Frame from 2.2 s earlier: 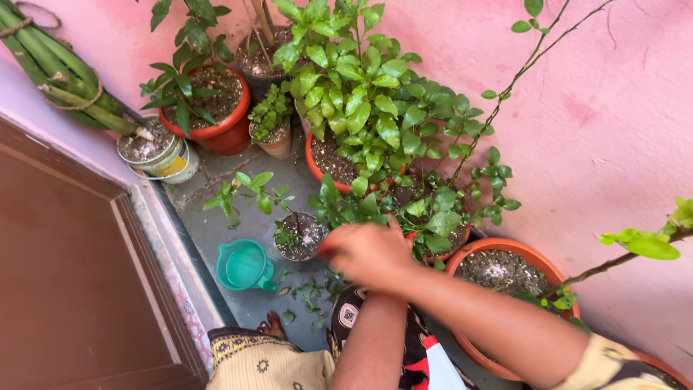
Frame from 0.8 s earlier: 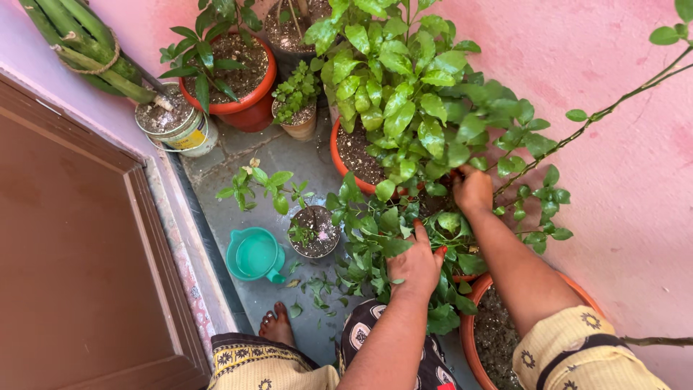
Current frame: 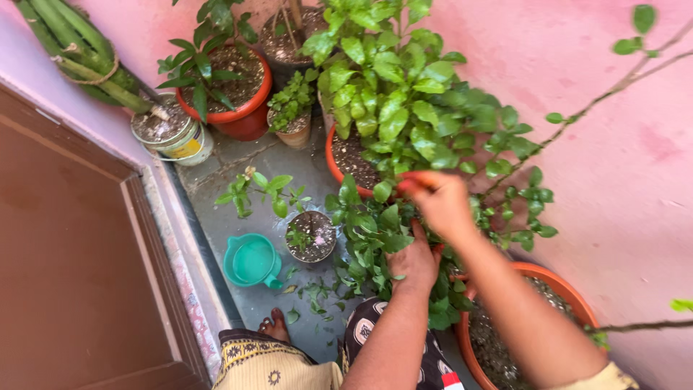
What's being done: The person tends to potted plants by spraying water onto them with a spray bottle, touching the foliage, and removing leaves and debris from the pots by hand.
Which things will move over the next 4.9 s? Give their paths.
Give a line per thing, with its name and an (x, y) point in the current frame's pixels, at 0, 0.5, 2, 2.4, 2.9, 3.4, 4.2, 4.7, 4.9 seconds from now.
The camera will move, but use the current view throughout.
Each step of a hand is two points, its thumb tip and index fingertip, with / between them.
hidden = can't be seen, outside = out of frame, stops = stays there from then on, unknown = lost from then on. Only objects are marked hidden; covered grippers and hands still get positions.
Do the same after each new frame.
left hand: (441, 246)/(412, 214) (442, 258)/(422, 226) (456, 271)/(466, 247) (437, 262)/(445, 237) (420, 256)/(427, 221) (414, 255)/(409, 227) (416, 256)/(413, 228) stops
right hand: (405, 188)/(402, 178) (358, 302)/(338, 299) (483, 266)/(471, 237) (525, 244)/(546, 204) (479, 234)/(482, 198) (467, 244)/(450, 226) (446, 202)/(445, 197) (451, 206)/(452, 195) (452, 217)/(450, 203)

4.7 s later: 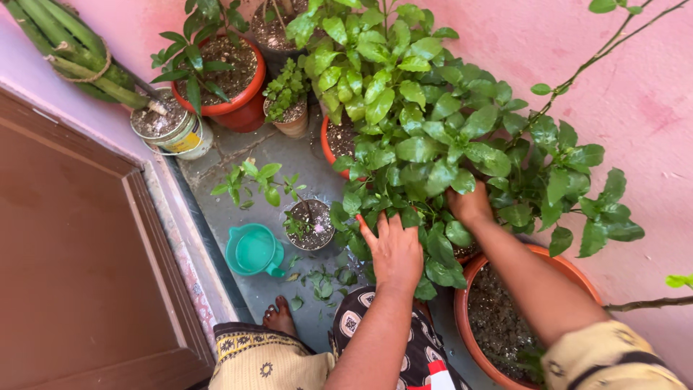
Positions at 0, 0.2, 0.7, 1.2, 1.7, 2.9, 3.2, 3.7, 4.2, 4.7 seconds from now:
left hand: (410, 236)/(408, 210) (413, 235)/(412, 212) (425, 240)/(425, 230) (435, 246)/(453, 210) (434, 247)/(446, 223) (396, 248)/(394, 215) stops
right hand: (448, 189)/(449, 177) (446, 199)/(443, 185) (303, 283)/(295, 265) (456, 244)/(445, 239) (466, 256)/(455, 236) (446, 227)/(463, 194) (438, 248)/(426, 231) (441, 241)/(432, 228) (436, 198)/(434, 192) (419, 206)/(417, 202)

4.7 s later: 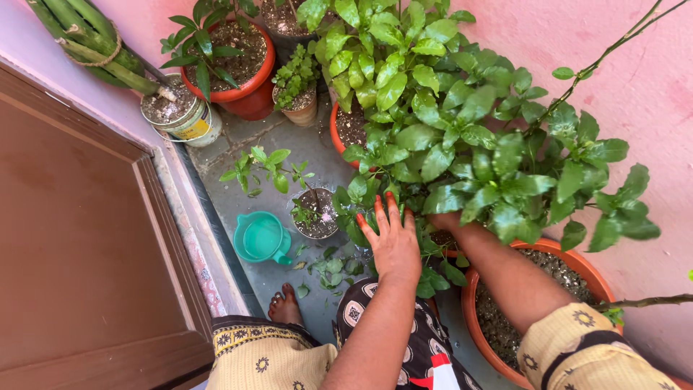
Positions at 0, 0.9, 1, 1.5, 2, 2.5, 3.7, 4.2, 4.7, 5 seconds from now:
small bunch of green leaves: hidden hidden hidden (327, 257) (356, 240) hidden hidden hidden hidden hidden
pale green leaf: hidden hidden hidden hidden hidden hidden hidden hidden (455, 241) (351, 249)
left hand: (403, 239)/(404, 209) (403, 240)/(404, 214) (403, 237)/(403, 211) (382, 231)/(376, 209) (402, 240)/(396, 210) (404, 242)/(402, 213) (404, 241)/(401, 212) (405, 238)/(404, 211) (421, 219)/(413, 197) (424, 367)/(423, 337)
right hand: (430, 199)/(428, 195) (431, 201)/(431, 195) (432, 202)/(433, 196) (331, 263)/(318, 253) (366, 248)/(353, 235) (460, 261)/(454, 255) (468, 283)/(444, 246) (473, 279)/(457, 247) (461, 240)/(448, 221) (358, 246)/(355, 232)

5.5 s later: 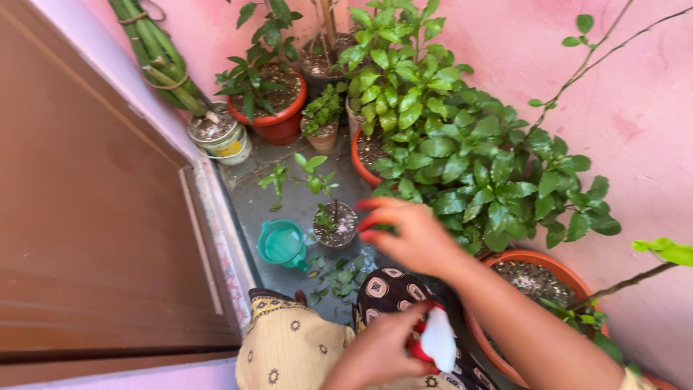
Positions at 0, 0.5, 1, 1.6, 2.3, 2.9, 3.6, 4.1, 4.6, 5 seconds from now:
clear spray bottle with white and red trigger head: (422, 347) (476, 262) (533, 293) (455, 257) (501, 235) (500, 243) (500, 236) stops
left hand: (434, 374)/(435, 305) (474, 267)/(464, 204) (403, 263)/(384, 228) (437, 209)/(438, 195) (422, 241)/(421, 232) (450, 223)/(441, 215) (424, 229)/(409, 228) (435, 210)/(426, 210) (443, 206)/(439, 202) (420, 241)/(417, 237)
right hand: (372, 239)/(367, 229) (455, 288)/(460, 243) (512, 280)/(521, 270) (443, 258)/(446, 242) (486, 221)/(490, 214) (485, 236)/(487, 221) (487, 231)/(490, 217) (486, 231)/(491, 215) (484, 233)/(489, 223) (486, 233)/(491, 220)

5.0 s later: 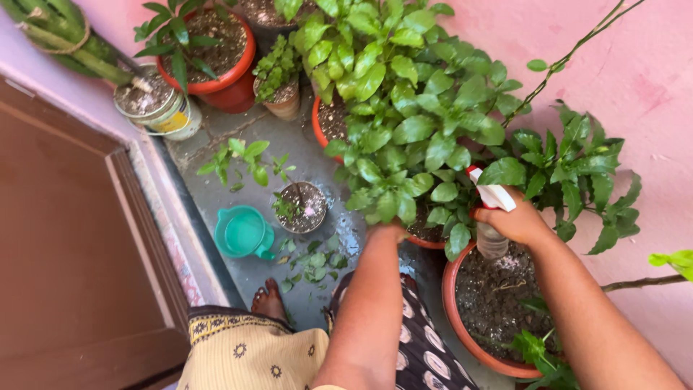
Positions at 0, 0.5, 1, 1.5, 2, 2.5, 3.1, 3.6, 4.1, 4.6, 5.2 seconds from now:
clear spray bottle with white and red trigger head: (493, 216) (494, 212) (486, 223) (449, 217) (489, 222) (485, 226) (482, 226) (483, 226) (491, 231) (496, 240) (491, 232)
left hand: (401, 222)/(398, 215) (365, 231)/(358, 220) (388, 193)/(378, 165) (413, 187)/(429, 187) (392, 187)/(392, 184) (446, 193)/(438, 189) (436, 192)/(435, 186) (418, 188)/(417, 182) (334, 237)/(339, 230) (431, 188)/(428, 173) (407, 187)/(411, 182)
right hand: (476, 215)/(482, 199) (478, 211)/(484, 194) (473, 229)/(472, 203) (437, 227)/(436, 201) (473, 224)/(478, 206) (468, 233)/(482, 167) (466, 232)/(478, 167) (468, 229)/(481, 166) (472, 230)/(487, 167) (478, 245)/(484, 178) (473, 237)/(479, 174)

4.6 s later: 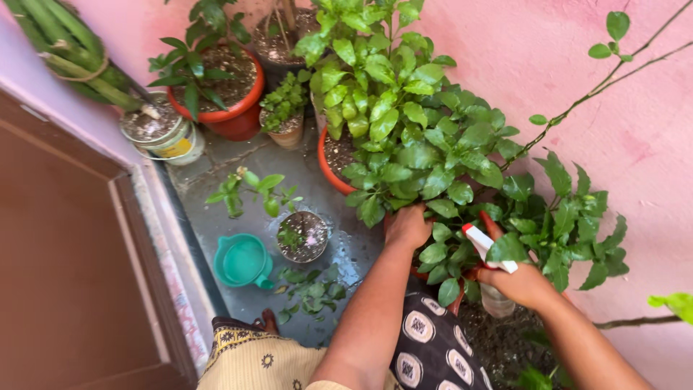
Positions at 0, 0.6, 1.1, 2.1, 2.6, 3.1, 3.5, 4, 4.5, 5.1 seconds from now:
clear spray bottle with white and red trigger head: (495, 273) (490, 265) (492, 266) (487, 262) (404, 213) (409, 214) (426, 215) (415, 219) (314, 208) (323, 251)
left hand: (431, 221)/(427, 206) (408, 218)/(412, 214) (409, 223)/(412, 224) (353, 263)/(353, 249) (363, 261)/(363, 215) (367, 253)/(359, 211) (382, 249)/(376, 209) (390, 248)/(369, 199) (314, 222)/(310, 195) (342, 250)/(334, 250)
right hand: (478, 277)/(483, 214) (473, 269)/(478, 210) (470, 270)/(478, 210) (470, 262)/(481, 206) (418, 178)/(427, 164) (440, 176)/(435, 177) (459, 183)/(453, 188) (426, 184)/(427, 184) (322, 235)/(341, 189) (310, 291)/(304, 270)

